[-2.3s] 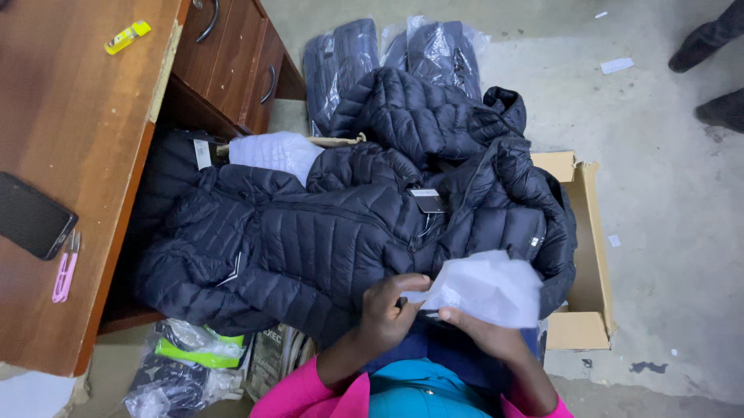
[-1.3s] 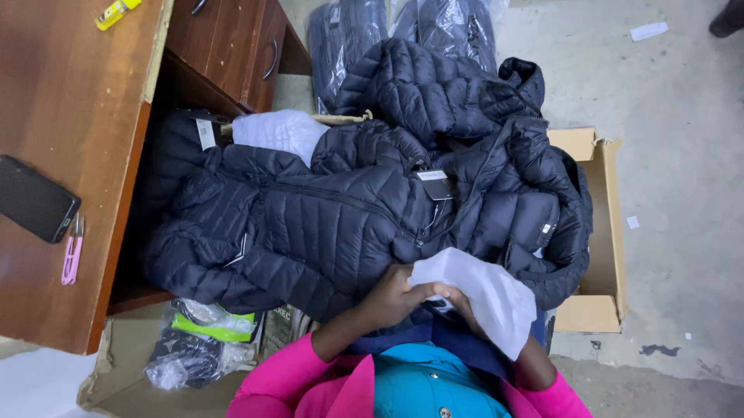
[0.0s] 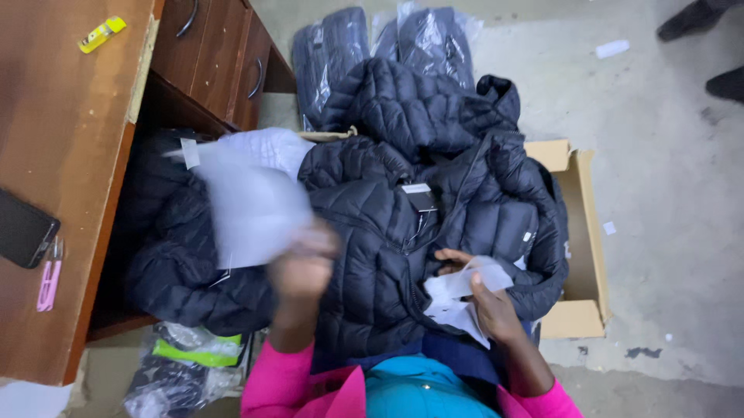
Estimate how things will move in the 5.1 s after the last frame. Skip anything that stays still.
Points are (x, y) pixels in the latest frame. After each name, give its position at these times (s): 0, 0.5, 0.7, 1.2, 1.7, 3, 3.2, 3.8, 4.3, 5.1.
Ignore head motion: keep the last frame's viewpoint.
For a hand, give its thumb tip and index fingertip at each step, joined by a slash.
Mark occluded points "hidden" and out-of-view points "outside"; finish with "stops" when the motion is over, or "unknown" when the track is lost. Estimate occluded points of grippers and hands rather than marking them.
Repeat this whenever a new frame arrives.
black puffer jacket with white logo: (389, 250) (382, 231) (390, 227) (385, 232) (384, 236) (390, 233) (391, 228) (391, 246) (379, 244) (390, 240)
torn white backing piece: (486, 274) (522, 252) (608, 229) hidden hidden hidden hidden hidden hidden hidden
ragged white backing strip: (453, 308) (484, 308) (474, 279) (478, 269) (442, 279) (448, 272) (445, 273) (499, 308) (470, 249) (486, 278)
left hand: (301, 249)/(304, 247) (459, 306)/(464, 290) (449, 274)/(453, 252) (448, 278)/(455, 263) (430, 282)/(463, 276) (437, 264)/(436, 262) (428, 248)/(425, 248) (455, 305)/(452, 290) (433, 271)/(441, 281) (446, 287)/(443, 272)
right hand: (476, 284)/(449, 262) (554, 270)/(552, 259) (618, 243)/(619, 236) (578, 258)/(562, 247) (461, 296)/(440, 296) (441, 311)/(458, 305) (415, 346)/(421, 342) (495, 313)/(481, 293) (444, 272)/(458, 255) (458, 291)/(458, 284)

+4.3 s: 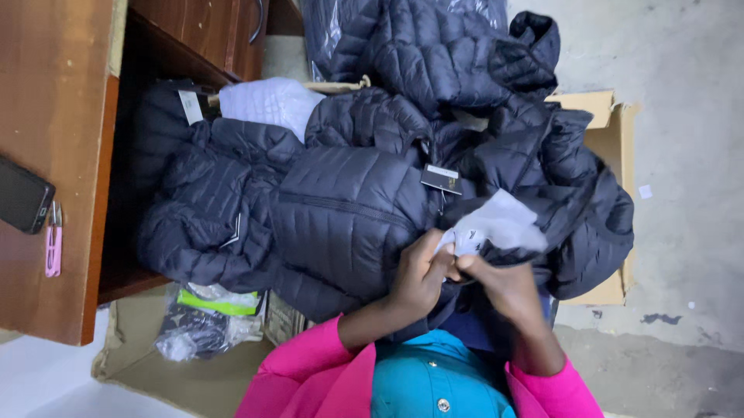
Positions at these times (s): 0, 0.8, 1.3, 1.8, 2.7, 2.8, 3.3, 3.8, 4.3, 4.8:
black puffer jacket with white logo: (389, 221) (402, 218) (404, 213) (402, 212) (401, 215) (403, 217) (398, 209) (404, 209) stops
ragged white backing strip: (491, 228) (507, 261) (504, 252) (502, 243) (493, 237) (486, 240) (487, 237) (496, 247) (509, 245) (505, 249)
left hand: (449, 253)/(457, 262) (464, 277)/(461, 257) (477, 278)/(454, 265) (461, 259)/(457, 244) (468, 289)/(460, 282) (460, 301)/(460, 290) (442, 256)/(473, 246) (471, 264)/(453, 252) (464, 284)/(466, 272) (461, 256)/(456, 260)
right hand: (460, 250)/(476, 231) (475, 269)/(474, 262) (478, 261)/(483, 248) (474, 259)/(484, 243) (470, 266)/(472, 271) (469, 267)/(466, 265) (467, 253)/(469, 241) (472, 259)/(474, 254) (491, 258)/(483, 259) (467, 264)/(473, 259)

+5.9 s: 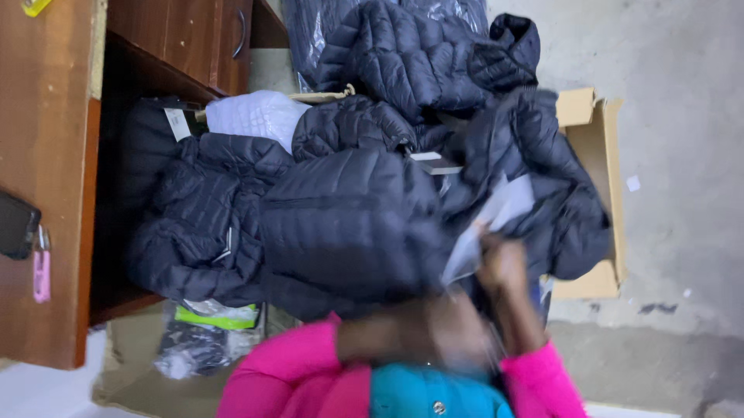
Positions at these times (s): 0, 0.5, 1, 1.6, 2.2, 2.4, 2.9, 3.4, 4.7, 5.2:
ragged white backing strip: (491, 223) (496, 235) (493, 229) (484, 227) (482, 211) (467, 205) (471, 208) (455, 219) (473, 218) (480, 230)
left hand: (458, 284)/(452, 299) (463, 275)/(450, 236) (445, 269)/(449, 274) (470, 255)/(475, 239) (465, 253)/(472, 254) (457, 251)/(468, 249) (462, 254)/(472, 246) (463, 254)/(458, 256) (475, 245)/(461, 224) (483, 249)/(474, 251)
right hand: (479, 260)/(471, 251) (454, 253)/(469, 244) (455, 254)/(459, 253) (471, 257)/(464, 254) (467, 269)/(463, 277) (476, 251)/(476, 267) (464, 254)/(466, 246) (458, 258)/(459, 256) (476, 254)/(481, 246) (480, 247)/(480, 244)

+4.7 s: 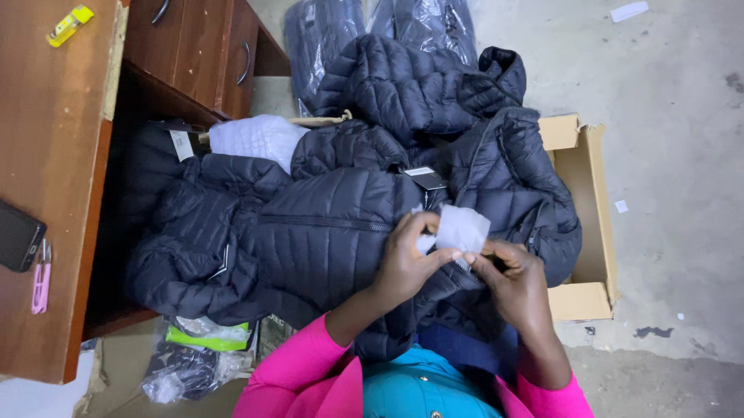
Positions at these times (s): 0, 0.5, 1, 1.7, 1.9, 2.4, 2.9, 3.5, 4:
black puffer jacket with white logo: (384, 229) (381, 227) (380, 226) (377, 231) (382, 225) (383, 225) (376, 262) (372, 235) (392, 238)
ragged white backing strip: (458, 232) (465, 244) (460, 257) (431, 249) (359, 236) (425, 262) (419, 322) (454, 287) (589, 272)
small white backing scrap: hidden hidden (494, 229) (507, 240) (645, 251) hidden hidden hidden hidden
left hand: (460, 258)/(446, 238) (468, 261)/(459, 264) (451, 279)/(455, 280) (422, 237)/(431, 248) (355, 240)/(365, 242) (416, 257)/(417, 274) (428, 315)/(409, 331) (447, 282)/(435, 275) (462, 305)/(465, 255)
right hand: (462, 267)/(467, 259) (466, 261)/(466, 258) (481, 254)/(478, 254) (514, 245)/(506, 279) (599, 248)/(599, 271) (440, 280)/(429, 264) (422, 347)/(427, 342) (470, 269)/(463, 254) (616, 249)/(621, 252)

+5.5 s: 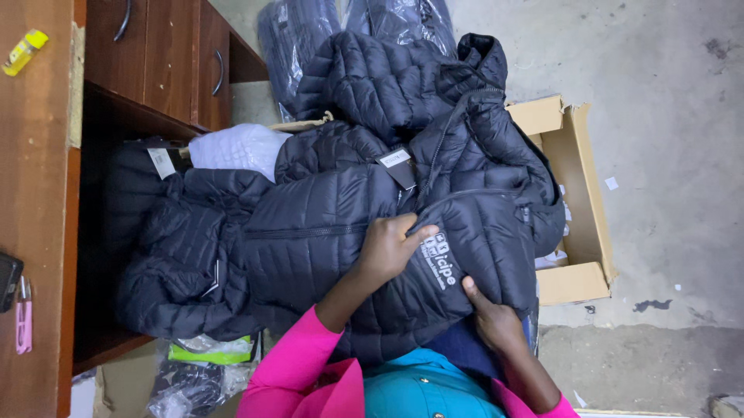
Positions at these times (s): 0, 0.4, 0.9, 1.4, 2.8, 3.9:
black puffer jacket with white logo: (372, 232) (377, 226) (380, 219) (380, 222) (369, 234) (362, 228)
left hand: (437, 235)/(411, 241) (477, 310)/(496, 277) (450, 291)/(467, 271) (434, 279)/(449, 253) (391, 235)/(397, 257) (389, 247)/(376, 219)
right hand: (472, 308)/(467, 279) (502, 293)/(485, 275) (514, 293)/(480, 273) (519, 296)/(484, 274) (507, 252)/(500, 246) (387, 236)/(406, 223)

